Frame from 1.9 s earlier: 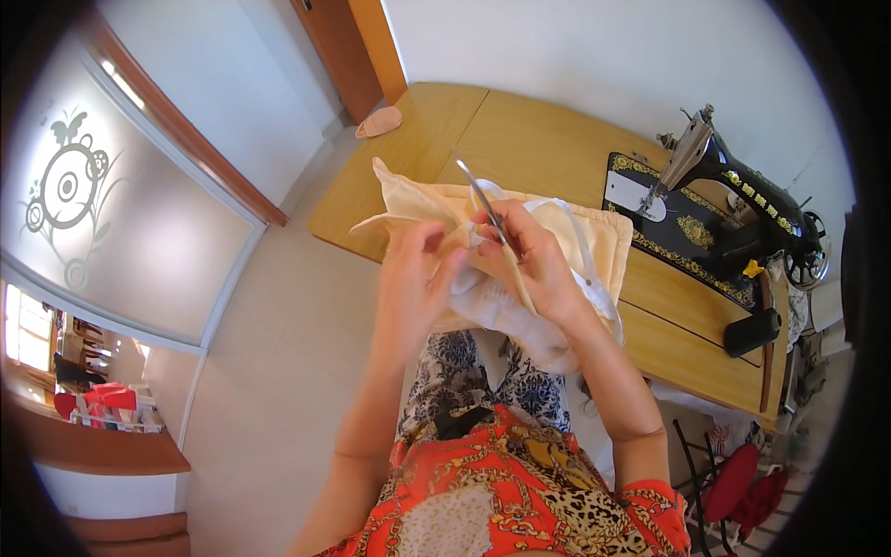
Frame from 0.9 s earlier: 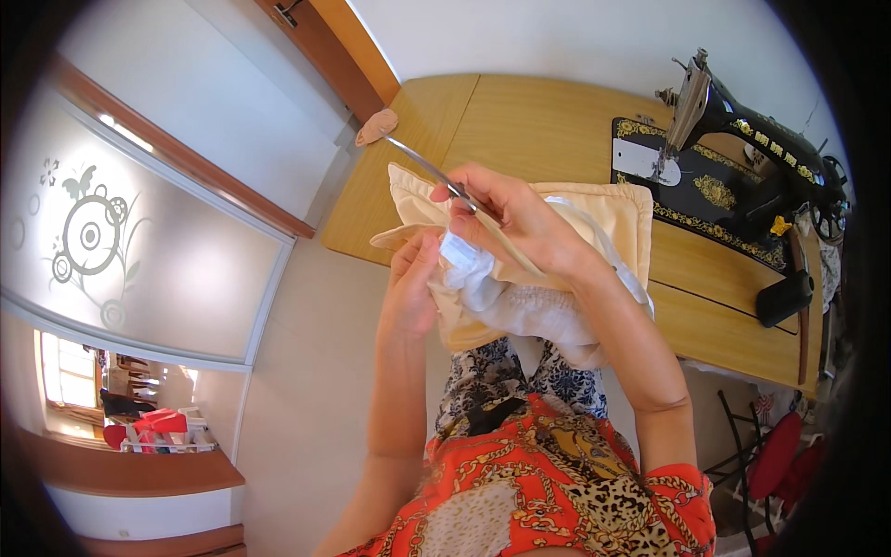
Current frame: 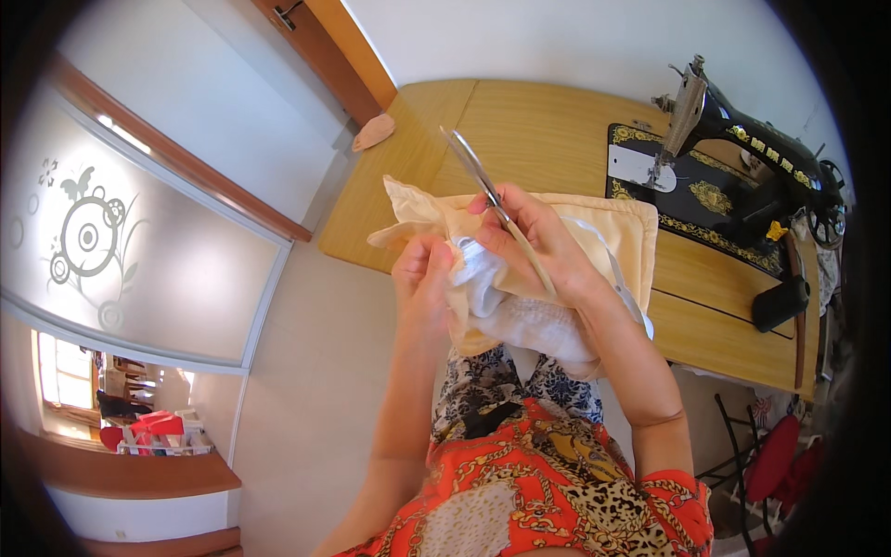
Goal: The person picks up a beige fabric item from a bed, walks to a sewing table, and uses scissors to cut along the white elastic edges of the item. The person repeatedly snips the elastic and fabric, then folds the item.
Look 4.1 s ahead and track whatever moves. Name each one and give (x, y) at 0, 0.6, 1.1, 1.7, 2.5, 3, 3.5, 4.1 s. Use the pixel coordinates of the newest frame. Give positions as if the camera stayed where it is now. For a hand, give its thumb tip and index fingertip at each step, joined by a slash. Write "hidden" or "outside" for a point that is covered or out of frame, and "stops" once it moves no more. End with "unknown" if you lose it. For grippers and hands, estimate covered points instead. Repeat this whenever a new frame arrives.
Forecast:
beige fabric cover with white trim: (529, 278) (543, 280) (531, 280) (502, 230) (509, 249) (509, 254) (509, 246) (518, 250)
scissors with tan handles: (498, 209) (481, 240) (495, 246) (618, 209) (583, 242) (601, 303) (602, 287) (610, 270)
left hand: (443, 246)/(447, 255) (469, 285)/(461, 277) (448, 278)/(443, 276) (358, 197)/(382, 156) (352, 231)/(335, 222) (474, 312)/(487, 318) (485, 301)/(489, 291) (469, 304)/(483, 281)
right hand: (477, 233)/(475, 218) (479, 267)/(471, 228) (505, 261)/(493, 228) (585, 218)/(598, 194) (563, 255)/(577, 229) (590, 319)/(568, 309) (590, 286)/(577, 289) (583, 288)/(586, 262)

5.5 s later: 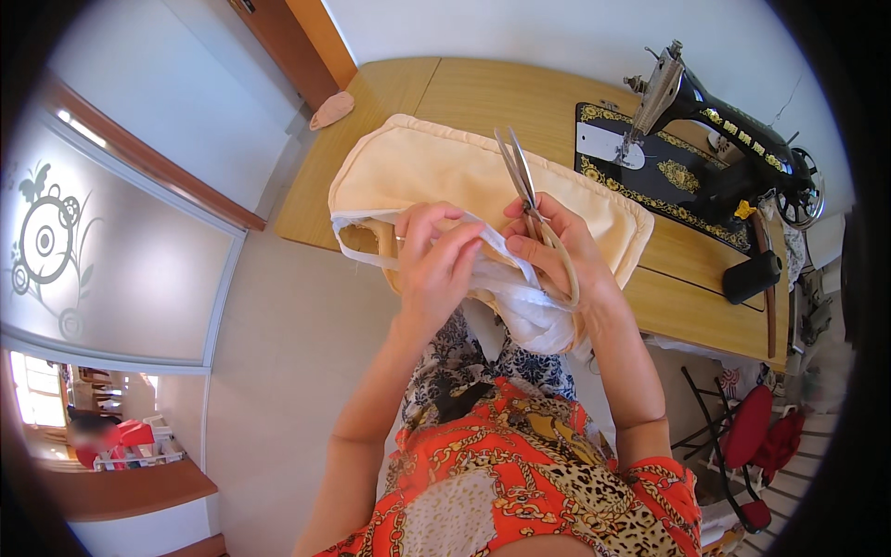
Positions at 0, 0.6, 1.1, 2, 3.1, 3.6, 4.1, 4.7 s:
scissors with tan handles: (535, 219) (520, 221) (518, 221) (525, 213) (625, 178) (545, 298) (538, 295) (537, 294)
left hand: (471, 243)/(478, 230) (475, 240)/(468, 237) (479, 238)/(472, 239) (475, 228)/(474, 237) (492, 226)/(497, 228) (494, 233)/(503, 227) stops
right hand: (507, 242)/(507, 219) (491, 262)/(500, 222) (494, 247)/(499, 213) (501, 240)/(500, 213) (608, 194)/(575, 177) (554, 300)/(521, 319) (548, 298)/(515, 318) (546, 297)/(514, 314)

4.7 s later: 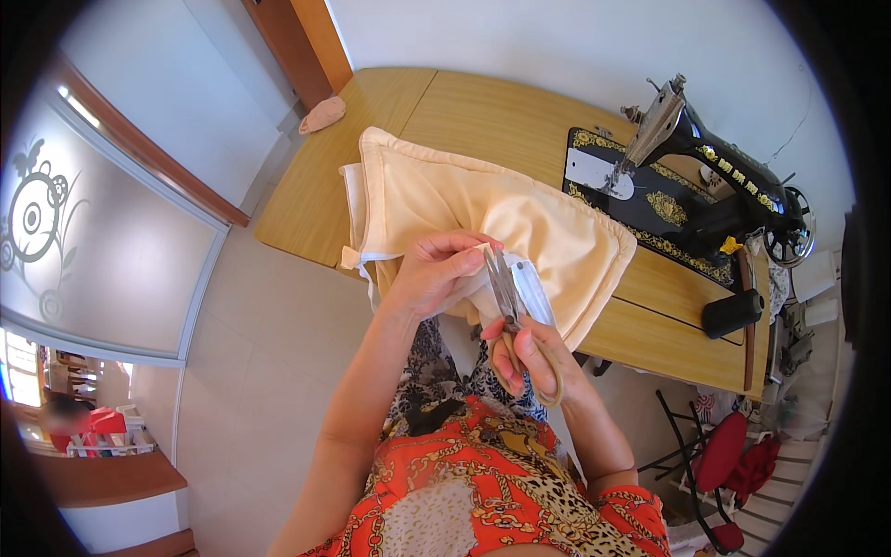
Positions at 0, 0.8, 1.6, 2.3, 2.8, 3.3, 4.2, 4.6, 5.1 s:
beige fabric cover with white trim: (480, 223) (493, 231) (460, 246) (452, 248) (453, 242) (456, 241) (449, 243) (466, 248) (448, 237)
scissors with tan handles: (512, 326) (511, 325) (673, 294) (674, 305) stops
left hand: (476, 255)/(486, 252) (471, 259)/(477, 257) (431, 315)/(432, 306) (440, 316)/(444, 312) (446, 316)/(446, 318) (446, 327)/(444, 325) (452, 316)/(450, 315) (463, 336)/(467, 323) (408, 289)/(427, 302)
right hand: (522, 327)/(488, 339) (510, 329)/(483, 334) (681, 313)/(688, 290) (470, 328)/(464, 318) (478, 299)/(472, 288) (486, 267)/(476, 255) (461, 286)/(466, 285) (508, 240)/(499, 220) (441, 299)/(415, 277)

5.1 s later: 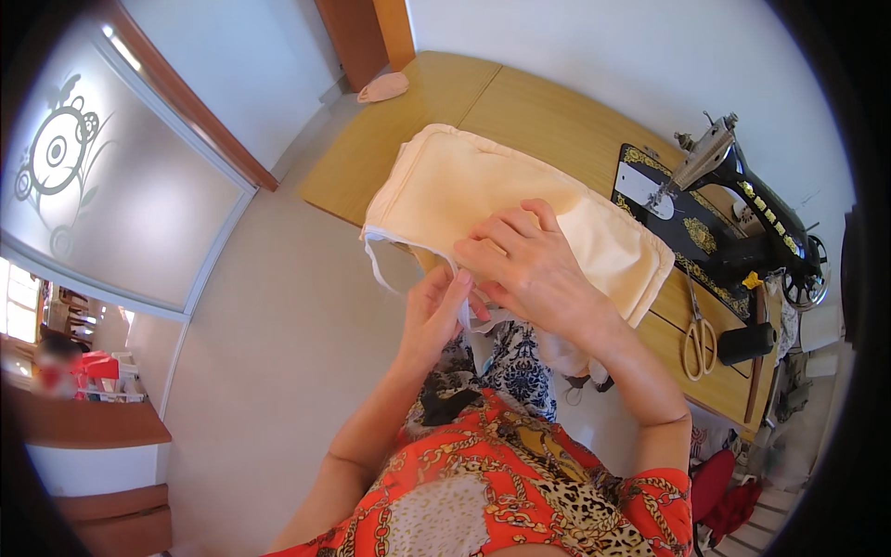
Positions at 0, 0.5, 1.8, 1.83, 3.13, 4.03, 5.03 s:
beige fabric cover with white trim: (508, 223) (499, 222) (541, 233) (526, 211) (523, 205) (524, 207) (547, 193)
left hand: (462, 267)/(475, 284) (447, 274)/(456, 284) (468, 103)/(489, 113) (471, 77)/(499, 90) (516, 214)/(510, 220) (534, 242)/(522, 242) (507, 225)/(507, 235)
right hand: (492, 282)/(474, 256) (469, 272)/(458, 256) (547, 157)/(544, 147) (548, 158)/(547, 150) (569, 225)/(569, 226) (542, 225)/(538, 232) (552, 264)/(563, 256)

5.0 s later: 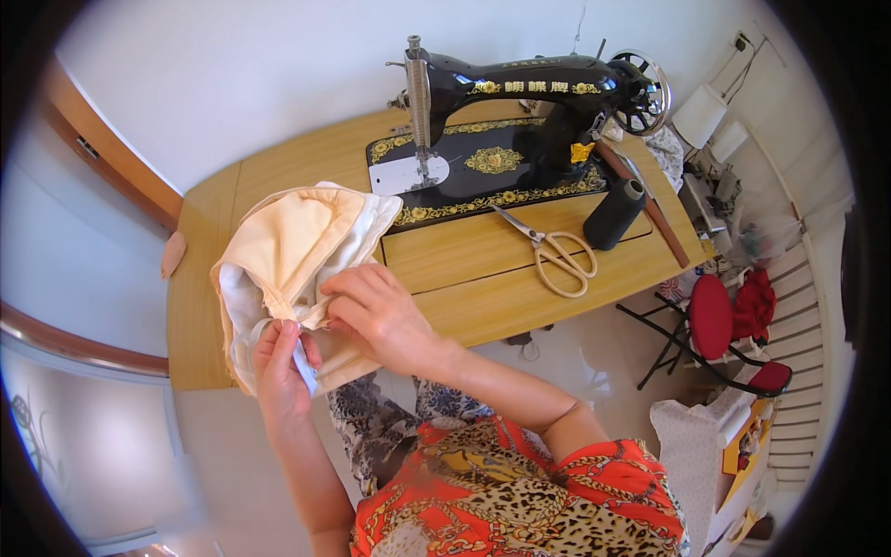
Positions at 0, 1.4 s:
beige fabric cover with white trim: (295, 272) (288, 299)
right hand: (342, 324)/(342, 313) (561, 254)/(561, 243)

